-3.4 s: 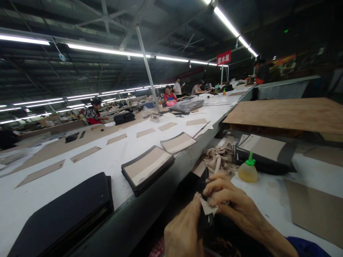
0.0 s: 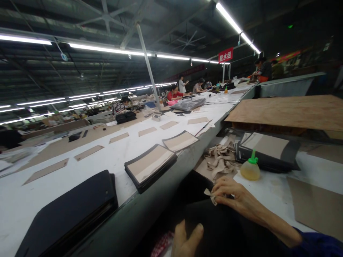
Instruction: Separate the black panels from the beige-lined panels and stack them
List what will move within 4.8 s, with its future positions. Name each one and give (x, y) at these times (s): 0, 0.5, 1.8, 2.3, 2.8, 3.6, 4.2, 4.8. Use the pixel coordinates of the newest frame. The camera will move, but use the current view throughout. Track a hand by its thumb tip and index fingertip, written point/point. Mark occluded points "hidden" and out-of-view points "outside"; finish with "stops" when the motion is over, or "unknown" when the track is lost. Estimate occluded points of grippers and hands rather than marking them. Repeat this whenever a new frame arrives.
black panel: (210, 226) (208, 229) hidden hidden outside (65, 200) (65, 202) (57, 198)
beige cloth strip: (211, 196) (191, 201) (191, 192) hidden hidden (96, 200) (103, 204) (65, 211)
right hand: (213, 200)/(212, 202) (192, 204)/(193, 207) (191, 191)/(195, 201) unknown

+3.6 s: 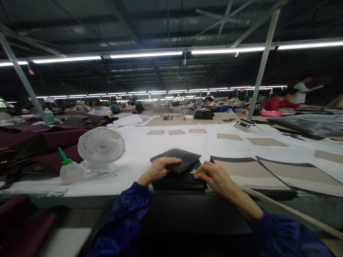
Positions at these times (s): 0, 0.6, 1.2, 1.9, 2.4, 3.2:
black panel: (178, 158) (179, 160) (178, 155) (178, 153) (174, 149) (175, 151)
beige cloth strip: (197, 173) (203, 181) (181, 167) (161, 190) (156, 171) (154, 179)
left hand: (171, 168)/(181, 161) (172, 169)/(182, 162) (173, 163)/(177, 155) (169, 162)/(172, 150) (165, 158)/(167, 148) (164, 159)/(168, 151)
right hand: (197, 174)/(198, 177) (205, 182)/(205, 188) (182, 168)/(181, 170) (164, 185)/(163, 189) (160, 172)/(157, 175) (156, 177)/(157, 181)

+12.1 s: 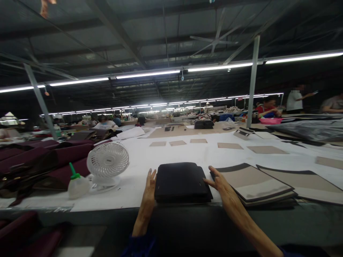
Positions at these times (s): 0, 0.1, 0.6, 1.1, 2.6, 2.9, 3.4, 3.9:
left hand: (151, 177)/(151, 168) (154, 175)/(152, 167) (165, 173)/(164, 164) (195, 179)/(194, 166) stops
right hand: (216, 176)/(209, 166) (219, 177)/(211, 168) (229, 198)/(223, 175) (217, 207)/(212, 182) (219, 202)/(217, 178) (224, 202)/(221, 179) (211, 204)/(210, 180) (225, 203)/(221, 179)

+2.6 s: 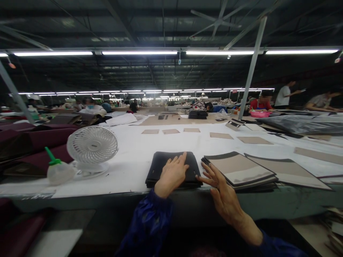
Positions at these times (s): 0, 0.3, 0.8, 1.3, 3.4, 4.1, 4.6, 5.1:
beige-lined panel: (238, 168) (238, 168) (238, 168) (238, 168) (241, 158) (184, 155) (175, 165) (175, 165)
left hand: (187, 166)/(186, 153) (187, 166)/(186, 153) (187, 167)/(185, 153) (187, 166)/(186, 153) (237, 198)/(233, 174) (163, 163)/(153, 150) (154, 175)/(146, 162) (234, 204)/(231, 180)
right hand: (209, 187)/(210, 165) (214, 188)/(214, 166) (202, 189)/(202, 166) (216, 188)/(213, 166) unknown

